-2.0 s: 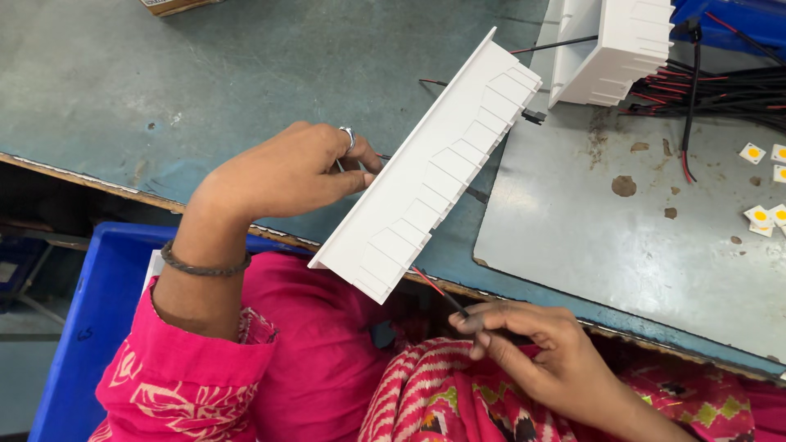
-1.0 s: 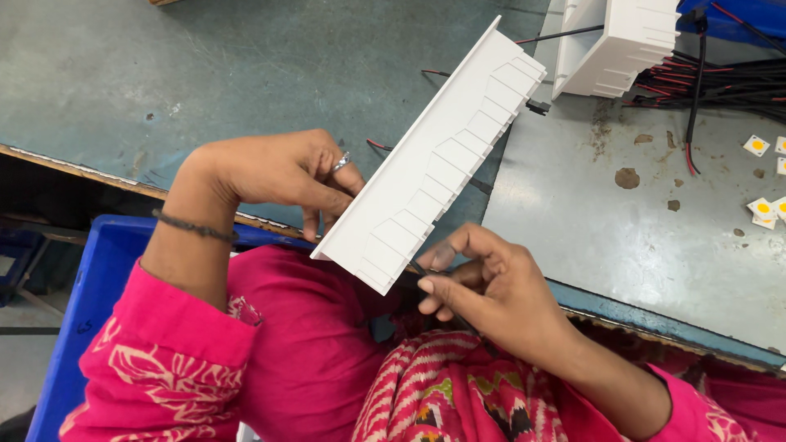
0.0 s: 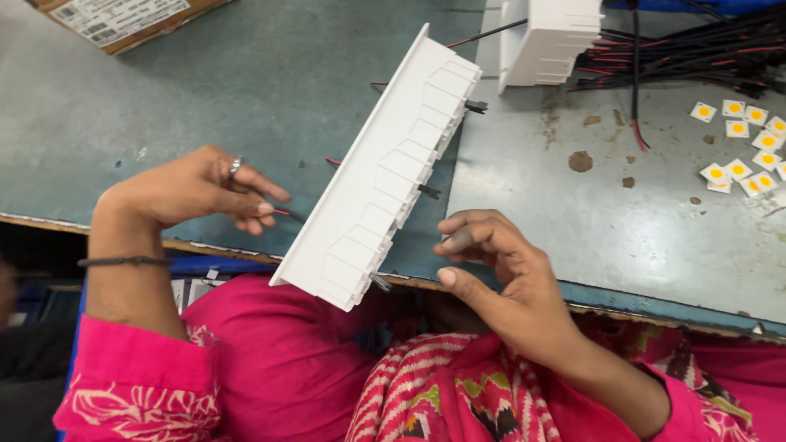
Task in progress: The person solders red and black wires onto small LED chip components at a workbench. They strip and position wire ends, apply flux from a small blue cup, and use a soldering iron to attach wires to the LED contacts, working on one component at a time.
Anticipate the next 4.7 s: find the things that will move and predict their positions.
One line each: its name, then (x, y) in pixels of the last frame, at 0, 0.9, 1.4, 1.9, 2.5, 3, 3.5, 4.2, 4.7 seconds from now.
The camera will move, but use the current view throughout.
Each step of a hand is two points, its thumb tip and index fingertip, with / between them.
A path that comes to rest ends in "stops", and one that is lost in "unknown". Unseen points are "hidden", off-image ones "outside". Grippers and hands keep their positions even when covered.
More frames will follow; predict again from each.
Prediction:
white three-compartment housing: (378, 172) (387, 189) (378, 136) (281, 72) (322, 163) stops
white three-compartment housing: (549, 34) (549, 34) (549, 34) (549, 34) (549, 34) (559, 20) (327, 90) (405, 126) (405, 126)
red and black wire: (287, 214) (259, 197) (336, 194) (267, 132) (296, 178) stops
left hand: (264, 210)/(282, 201) (392, 207)/(374, 201) (400, 185)/(398, 190) (335, 108)/(300, 106) outside outside (419, 105)/(420, 102) (471, 200)/(465, 192) (478, 141)/(477, 136)
right hand: (446, 277)/(450, 254) (530, 274)/(535, 261) (570, 267)/(575, 251) (589, 281)/(596, 265) (607, 292)/(614, 275) (644, 313)/(654, 297) (719, 318)/(737, 313) (762, 321)/outside unknown

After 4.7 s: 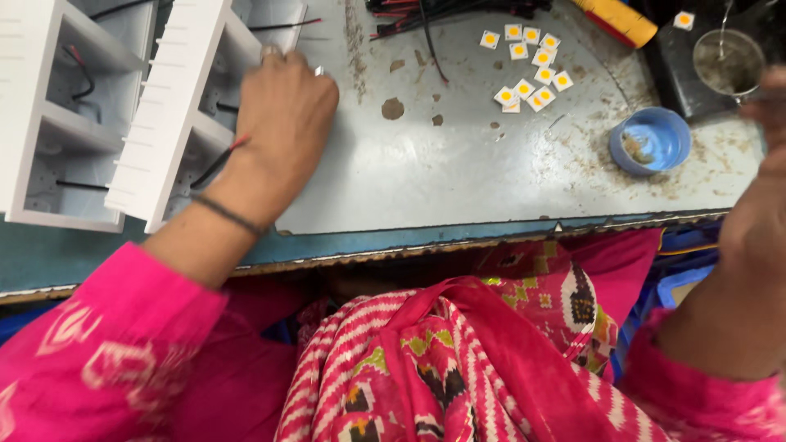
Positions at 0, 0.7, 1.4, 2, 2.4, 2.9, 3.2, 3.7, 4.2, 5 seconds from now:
white three-compartment housing: (203, 86) (203, 86) (203, 86) (230, 156) (224, 155) (270, 127) stops
red and black wire: (228, 108) (236, 114) (242, 118) (300, 147) (292, 137) (299, 134) (298, 134) (294, 133) (305, 137) (310, 145)
small blue flux cup: (650, 141) (650, 141) (650, 141) (650, 141) (650, 141) (650, 141) (650, 141) (650, 141) (650, 141) (502, 156)
bunch of white and yellow LED chips: (532, 70) (487, 105) (459, 147) (439, 165) (446, 145) stops
white and yellow LED chip: (490, 39) (490, 39) (431, 127) (410, 137) stops
left hand: (305, 103)/(305, 98) (293, 159)/(290, 134) (311, 162)/(316, 155) (376, 188)/(387, 170) (378, 172)/(381, 164) (381, 171)/(379, 161) (382, 168)/(381, 162) (375, 161)/(377, 158) (382, 173)/(383, 169) (380, 174)/(380, 170)

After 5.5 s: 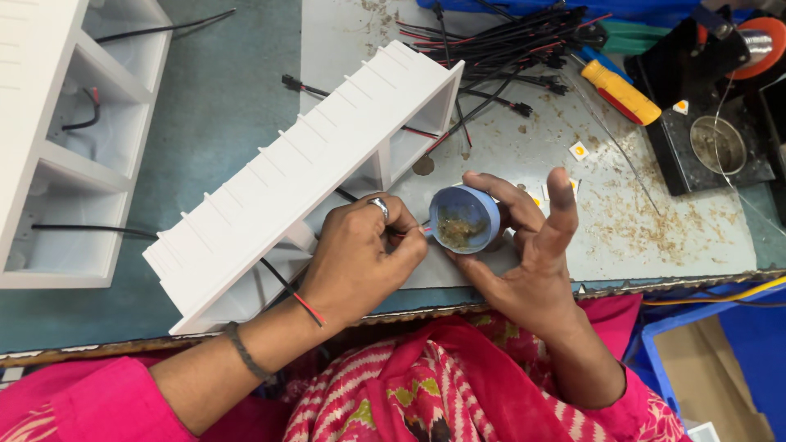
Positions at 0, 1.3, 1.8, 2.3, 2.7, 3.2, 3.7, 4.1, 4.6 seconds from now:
red and black wire: (349, 195) hidden hidden (364, 194) stops
left hand: (419, 234)/(407, 237) (449, 198)/(436, 193) (432, 237)/(426, 235) (429, 238)/(415, 237) (432, 236)/(419, 235) stops

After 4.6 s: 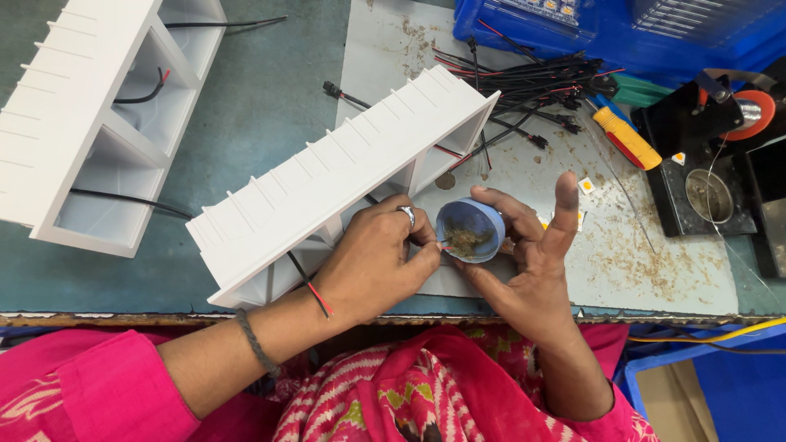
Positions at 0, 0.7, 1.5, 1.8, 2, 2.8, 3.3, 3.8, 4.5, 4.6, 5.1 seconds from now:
small blue flux cup: (470, 231) (465, 236) (466, 233) (465, 235) (465, 235) (468, 229) (474, 224) (480, 221) (658, 254) (656, 263) (638, 249)
left hand: (435, 249)/(424, 244) (435, 253)/(421, 248) (433, 251)/(421, 246) (433, 250)/(417, 245) (433, 250)/(418, 247) (423, 248)/(417, 244) (422, 245)/(411, 244) (420, 247)/(409, 245) (423, 251)/(416, 247) (426, 247)/(416, 244) (443, 234)/(429, 227)
right hand: (459, 257)/(571, 176) (456, 264)/(562, 188) (454, 260)/(560, 181) (454, 262)/(561, 187) (455, 263)/(561, 185) (451, 258)/(555, 180) (451, 255)/(555, 175) (455, 253)/(562, 173) (614, 275)/(676, 253) (622, 283)/(674, 265) (610, 272)/(702, 248)

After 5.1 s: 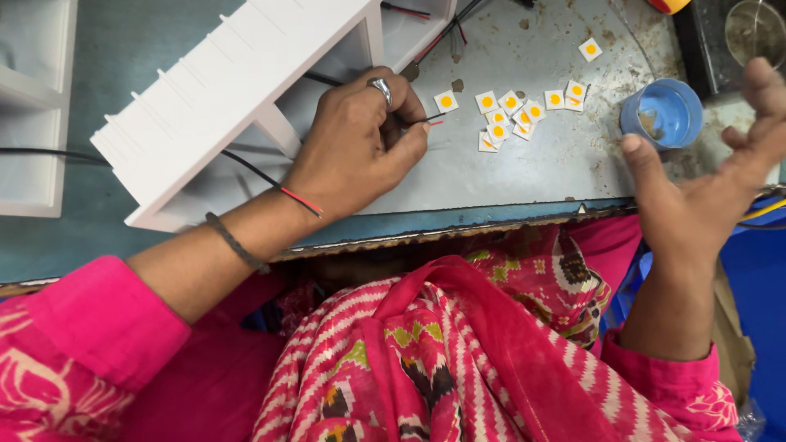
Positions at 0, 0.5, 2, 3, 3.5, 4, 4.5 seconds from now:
red and black wire: (325, 80) (323, 82) (333, 96) (342, 103) stops
white and yellow LED chip: (446, 102) (446, 102) (450, 150) (435, 156) stops
left hand: (420, 130)/(404, 125) (401, 146)/(390, 140) (415, 163)/(405, 154) (410, 175)/(410, 161) (409, 182)/(406, 162) (409, 184)/(403, 168) (410, 186)/(401, 168)
right hand: (628, 151)/(749, 98) (473, 128)/(466, 89) (447, 165)/(466, 143) (445, 172)/(455, 155) (441, 174)/(451, 159) (439, 175)/(448, 159) (454, 161)/(456, 140)

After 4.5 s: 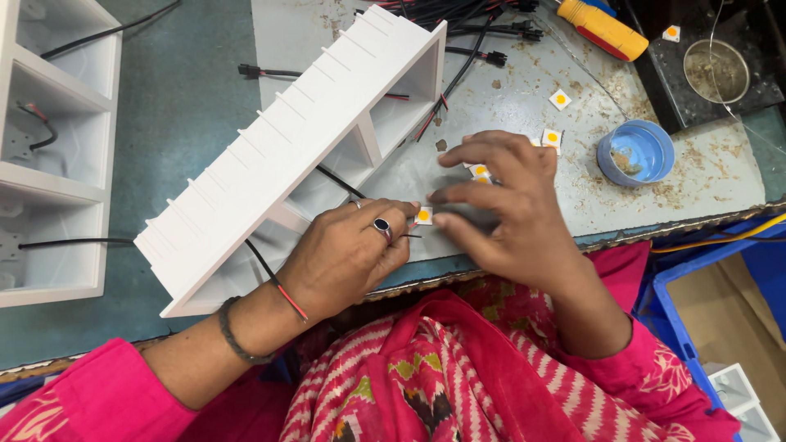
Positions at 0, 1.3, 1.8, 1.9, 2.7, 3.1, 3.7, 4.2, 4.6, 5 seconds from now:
yellow and blue soldering iron: hidden hidden hidden hidden outside outside outside outside (770, 169) outside
left hand: (407, 242)/(397, 229) (416, 227)/(409, 215) (422, 229)/(411, 218) (423, 231)/(412, 220) (403, 237)/(398, 225) (404, 234)/(395, 227) (407, 235)/(397, 229) (404, 239)/(396, 231) stops
right hand: (444, 218)/(443, 201) outside/(766, 149) unknown

